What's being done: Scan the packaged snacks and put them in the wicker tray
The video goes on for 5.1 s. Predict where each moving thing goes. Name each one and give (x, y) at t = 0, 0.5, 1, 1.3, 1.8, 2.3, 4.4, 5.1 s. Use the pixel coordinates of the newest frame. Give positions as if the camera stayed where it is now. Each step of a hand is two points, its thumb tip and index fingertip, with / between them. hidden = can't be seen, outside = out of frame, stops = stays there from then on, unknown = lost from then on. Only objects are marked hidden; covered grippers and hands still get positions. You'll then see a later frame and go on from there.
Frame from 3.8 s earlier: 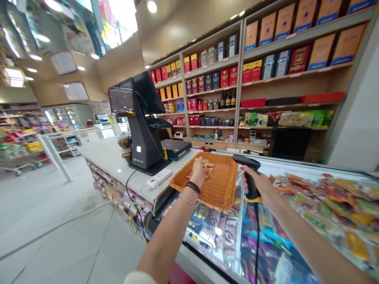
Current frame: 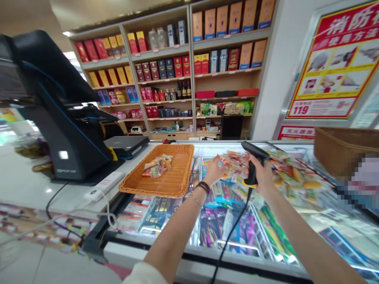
black handheld barcode scanner: (253, 160) (252, 171) (241, 175) (241, 175) (239, 175) (234, 177) (203, 160) (257, 166)
yellow snack packet with green label: hidden (218, 166) (212, 165) (213, 165) (212, 166) (211, 165) (160, 156) hidden
left hand: (227, 168)/(226, 162) (223, 170)/(222, 170) (221, 166)/(215, 162) (222, 165)/(216, 162) (222, 167)/(217, 163) (221, 166)/(215, 162) (156, 141)/(157, 144) (215, 168)/(216, 161)
right hand: (247, 155)/(248, 161) (247, 165)/(249, 174) (235, 171)/(238, 177) (234, 171)/(238, 178) (233, 172)/(237, 181) (227, 175)/(234, 186) (195, 155)/(198, 159) (252, 160)/(254, 167)

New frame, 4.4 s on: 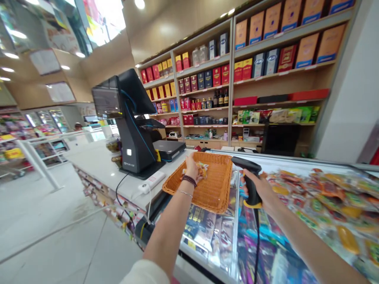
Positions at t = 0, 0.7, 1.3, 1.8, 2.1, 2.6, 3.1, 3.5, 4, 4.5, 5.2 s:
black handheld barcode scanner: (250, 177) (342, 201) (307, 201) (289, 199) (289, 200) (289, 198) (275, 181) (274, 180) (335, 198) (318, 199) (299, 199)
small yellow-green snack packet: hidden (255, 178) (259, 182) (246, 177) (244, 177) (245, 175) (213, 163) hidden hidden hidden hidden
orange-yellow snack packet: hidden hidden hidden hidden hidden hidden hidden hidden (271, 179) (264, 180) (258, 181)
left hand: (196, 148)/(196, 151) (260, 187)/(262, 179) (271, 186)/(263, 183) (254, 177)/(246, 173) (252, 176)/(243, 172) (253, 176)/(244, 172) (221, 162)/(215, 161) (212, 158)/(209, 156) (289, 197)/(283, 190) (266, 181)/(266, 179) (260, 177)/(260, 179)
right hand: (240, 169)/(242, 174) (332, 191)/(334, 201) (294, 195)/(302, 210) (282, 203)/(294, 214) (283, 205)/(295, 217) (282, 204)/(296, 217) (261, 173)/(267, 184) (262, 172)/(266, 181) (326, 187)/(328, 198) (307, 188)/(311, 203) (288, 193)/(296, 207)

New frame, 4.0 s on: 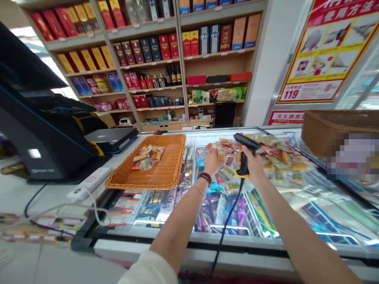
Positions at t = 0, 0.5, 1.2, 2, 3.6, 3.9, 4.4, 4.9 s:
black handheld barcode scanner: (245, 151) (237, 154) (227, 157) (225, 157) (216, 150) (247, 149) (246, 151) (227, 159)
orange-yellow snack packet: (213, 148) (209, 150) (204, 152) (202, 150) (153, 148) hidden hidden hidden
red-orange snack packet: hidden hidden hidden hidden hidden hidden (212, 148) (200, 148)
left hand: (225, 158)/(221, 154) (210, 150)/(210, 149) (205, 148)/(206, 150) (207, 150)/(204, 146) (163, 138)/(162, 139) (199, 146)/(198, 143) (220, 155)/(216, 149) (208, 148)/(205, 149)
right hand: (240, 145)/(242, 152) (231, 148)/(234, 158) (220, 155)/(226, 164) (218, 157)/(225, 165) (209, 145)/(212, 149) (242, 142)/(244, 148) (241, 145)/(243, 153) (220, 159)/(227, 168)

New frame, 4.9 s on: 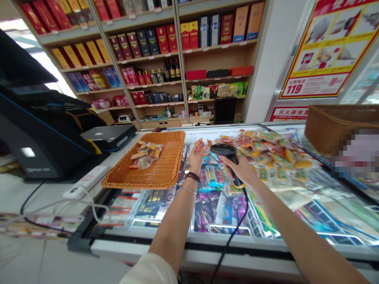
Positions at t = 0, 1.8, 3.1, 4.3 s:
black handheld barcode scanner: (227, 157) (201, 142) (242, 158) (234, 158)
red-orange snack packet: (200, 146) (142, 144) hidden hidden
left hand: (207, 146)/(205, 147) (152, 138)/(148, 137) (221, 159)/(215, 154) (216, 153)/(210, 148)
right hand: (220, 157)/(228, 166) (192, 139)/(198, 147) (236, 153)/(238, 164) (227, 158)/(233, 168)

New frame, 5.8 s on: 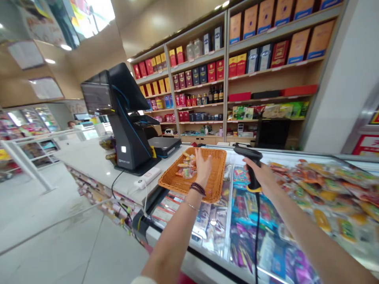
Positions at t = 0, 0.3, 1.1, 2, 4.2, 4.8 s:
black handheld barcode scanner: (250, 163) (301, 168) (282, 187) (270, 188) (236, 163) (334, 190)
clear snack packet with green label: hidden (280, 211) (248, 176) (238, 172) hidden hidden
left hand: (210, 156)/(205, 149) (283, 219)/(288, 209) (258, 178)/(251, 173) (247, 170)/(238, 165) unknown
right hand: (241, 158)/(245, 164) (289, 161)/(293, 168) (272, 182)/(277, 193) (264, 191)/(274, 202) (229, 158)/(233, 165) (324, 178)/(326, 189)

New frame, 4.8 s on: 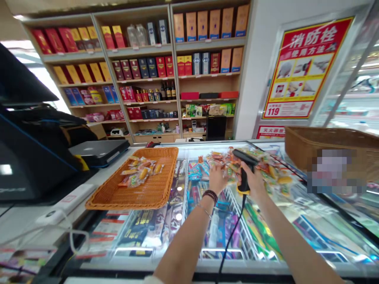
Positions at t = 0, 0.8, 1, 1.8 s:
black handheld barcode scanner: (245, 166) (223, 174) (221, 175) (219, 175)
small red snack packet: (218, 165) (195, 168) stops
left hand: (227, 174)/(225, 168) (199, 162)/(199, 168) (199, 162)/(200, 166) (204, 165)/(201, 166)
right hand: (239, 160)/(241, 167) (217, 171)/(221, 178) (216, 172)/(220, 182) (213, 175)/(218, 186)

